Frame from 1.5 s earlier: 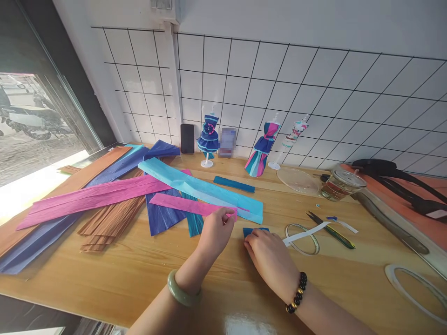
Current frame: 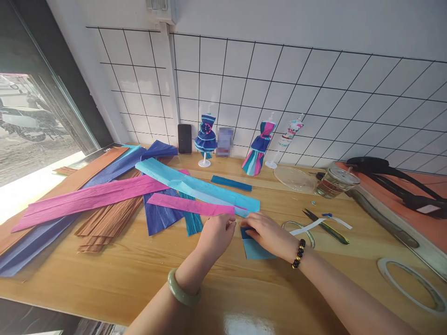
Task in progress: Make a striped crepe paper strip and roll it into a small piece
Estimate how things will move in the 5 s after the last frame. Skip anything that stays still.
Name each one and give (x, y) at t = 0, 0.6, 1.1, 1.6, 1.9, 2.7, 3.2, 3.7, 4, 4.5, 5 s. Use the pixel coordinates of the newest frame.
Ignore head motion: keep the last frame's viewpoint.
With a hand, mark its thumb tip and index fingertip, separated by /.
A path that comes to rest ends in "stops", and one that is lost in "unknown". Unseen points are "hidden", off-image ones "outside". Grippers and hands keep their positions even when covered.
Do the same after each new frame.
teal and light blue crepe paper piece: (253, 246) (255, 247) (260, 242) (264, 241) stops
yellow and black thread snips: (327, 227) (327, 227) (327, 227) (327, 227) (327, 227) (343, 234) (315, 266) (299, 261) (298, 261) (291, 256) (285, 251)
left hand: (232, 223)/(237, 228) (242, 242)/(246, 240) (243, 237)/(243, 242) (251, 237)/(249, 242) (252, 235)/(252, 224) (254, 233)/(253, 212) (260, 233)/(250, 214) (266, 229)/(251, 214) stops
right hand: (249, 230)/(243, 230) (255, 237)/(251, 242) (277, 227)/(268, 222) (302, 228)/(294, 223) (315, 223)/(307, 217) (364, 251)/(345, 245) (322, 281)/(313, 263) (304, 277)/(298, 261) (303, 276)/(297, 260) (294, 270)/(287, 254) (289, 266)/(282, 252)

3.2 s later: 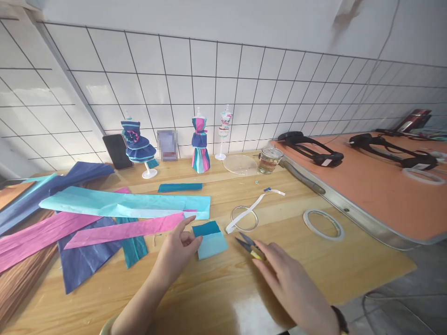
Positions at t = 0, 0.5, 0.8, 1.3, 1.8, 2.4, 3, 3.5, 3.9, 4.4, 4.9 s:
teal and light blue crepe paper piece: (210, 239) (211, 237) (211, 236) (211, 236) (211, 236) (211, 235) (211, 235) (211, 236) (206, 242) (204, 247) (197, 245)
yellow and black thread snips: (251, 248) (240, 248) (240, 248) (234, 245) (230, 242) (230, 241) (231, 240) (232, 242) (233, 248) (268, 245) (265, 235)
left hand: (203, 235)/(196, 217) (205, 231)/(198, 217) (206, 230)/(198, 218) (205, 229)/(198, 219) (205, 230)/(198, 220) (205, 231)/(198, 220) (205, 232)/(198, 222) (205, 232)/(198, 222) (198, 237)/(194, 224) (192, 245)/(192, 224) (192, 244)/(186, 222)
right hand: (260, 259)/(254, 243) (248, 261)/(243, 246) (247, 260)/(243, 246) (241, 257)/(236, 243) (237, 255)/(232, 242) (235, 253)/(231, 239) (235, 251)/(230, 246) (236, 250)/(229, 249) (237, 258)/(230, 247) (276, 257)/(272, 245) (269, 246)/(270, 231)

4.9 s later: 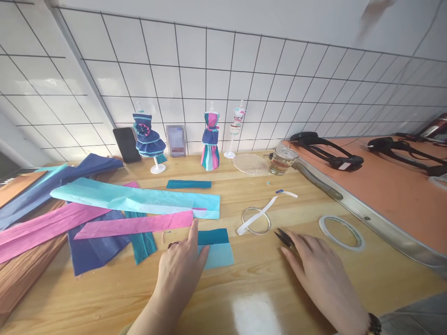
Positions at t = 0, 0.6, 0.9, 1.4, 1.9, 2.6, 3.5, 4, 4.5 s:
yellow and black thread snips: (287, 241) (301, 255) stops
thin, nearly used-up tape roll: (256, 221) (254, 218) (253, 218) (267, 225) (273, 209) (252, 245) (238, 256) (240, 256) (243, 251)
white tape backing strip: (263, 210) (266, 209) (265, 208) (270, 212) (257, 206) (261, 224) (252, 230) (252, 229) (236, 226)
left hand: (202, 244)/(195, 221) (199, 243)/(194, 221) (199, 243)/(197, 223) (194, 239)/(193, 230) (197, 239)/(200, 242) (202, 232)/(204, 234) (220, 265)/(224, 263) (215, 262)/(227, 262) (220, 266)/(226, 245)
right hand: (284, 251)/(284, 235) (248, 231)/(242, 233) (244, 230)/(241, 234) (265, 236)/(250, 237) (269, 225)/(253, 229) (247, 247)/(250, 260) (238, 260)/(237, 271) (236, 258)/(240, 268) (232, 255)/(241, 255)

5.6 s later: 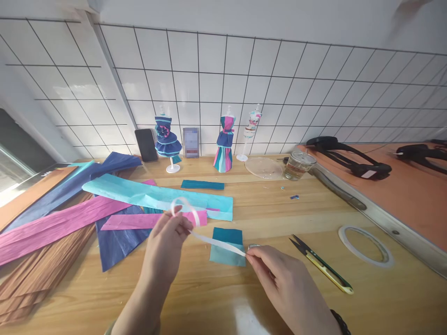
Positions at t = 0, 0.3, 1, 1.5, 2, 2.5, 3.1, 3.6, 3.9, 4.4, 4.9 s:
thin, nearly used-up tape roll: (258, 249) (268, 251) (265, 253) (265, 259) (280, 259) (275, 255) (276, 252) (274, 250) stops
white tape backing strip: (199, 236) (195, 264) (144, 279) (231, 259) (233, 260) (233, 254) (232, 259) stops
left hand: (183, 214)/(183, 208) (164, 212)/(125, 190) (226, 255)/(225, 268) (212, 255)/(210, 265) (209, 253)/(209, 253) (213, 250)/(210, 259) (210, 255)/(200, 264) stops
right hand: (255, 258)/(250, 261) (259, 263)/(251, 270) (258, 268)/(241, 257) (265, 269)/(257, 262) (272, 279)/(261, 272) (272, 270)/(258, 265) (269, 269)/(257, 266) (267, 267)/(256, 267) stops

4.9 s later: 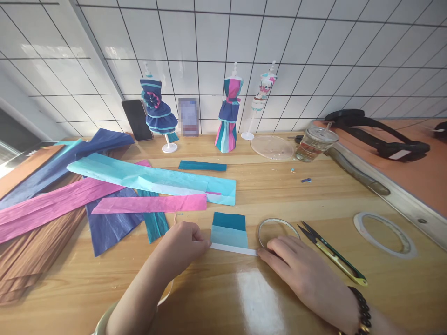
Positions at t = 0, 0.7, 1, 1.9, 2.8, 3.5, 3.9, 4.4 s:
white tape backing strip: (233, 248) (232, 253) (216, 248) (208, 273) (246, 295) (327, 242) (354, 227) (354, 227)
short pink crepe paper strip: (150, 204) (150, 204) (150, 204) (150, 204) (150, 204) (148, 208) (132, 239) (133, 240)
left hand: (208, 243)/(197, 250) (207, 243)/(197, 249) (208, 243)/(198, 250) (208, 285)/(223, 280) (202, 219)/(202, 229) (192, 214)/(193, 210) (195, 207)/(198, 201) (189, 211)/(184, 215)
right hand: (271, 260)/(258, 255) (267, 265)/(257, 245) (232, 270)/(225, 247) (231, 264)/(216, 254) (276, 272)/(279, 283) (341, 229)/(334, 232) (333, 205)/(342, 180) (265, 232)/(251, 218)

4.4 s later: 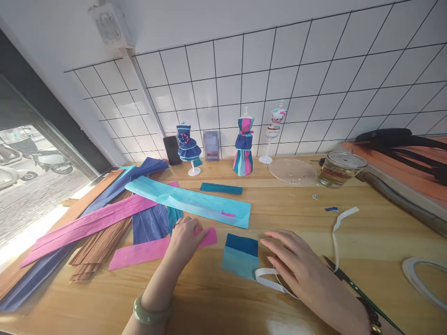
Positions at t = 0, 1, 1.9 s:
thin, nearly used-up tape roll: (292, 278) (297, 274) (303, 273)
short pink crepe paper strip: (161, 248) (174, 262) (271, 301)
left hand: (206, 229)/(201, 233) (217, 253)/(220, 242) (241, 273)/(229, 242)
right hand: (273, 259)/(260, 242) (283, 274)/(282, 285) (273, 298)/(279, 311)

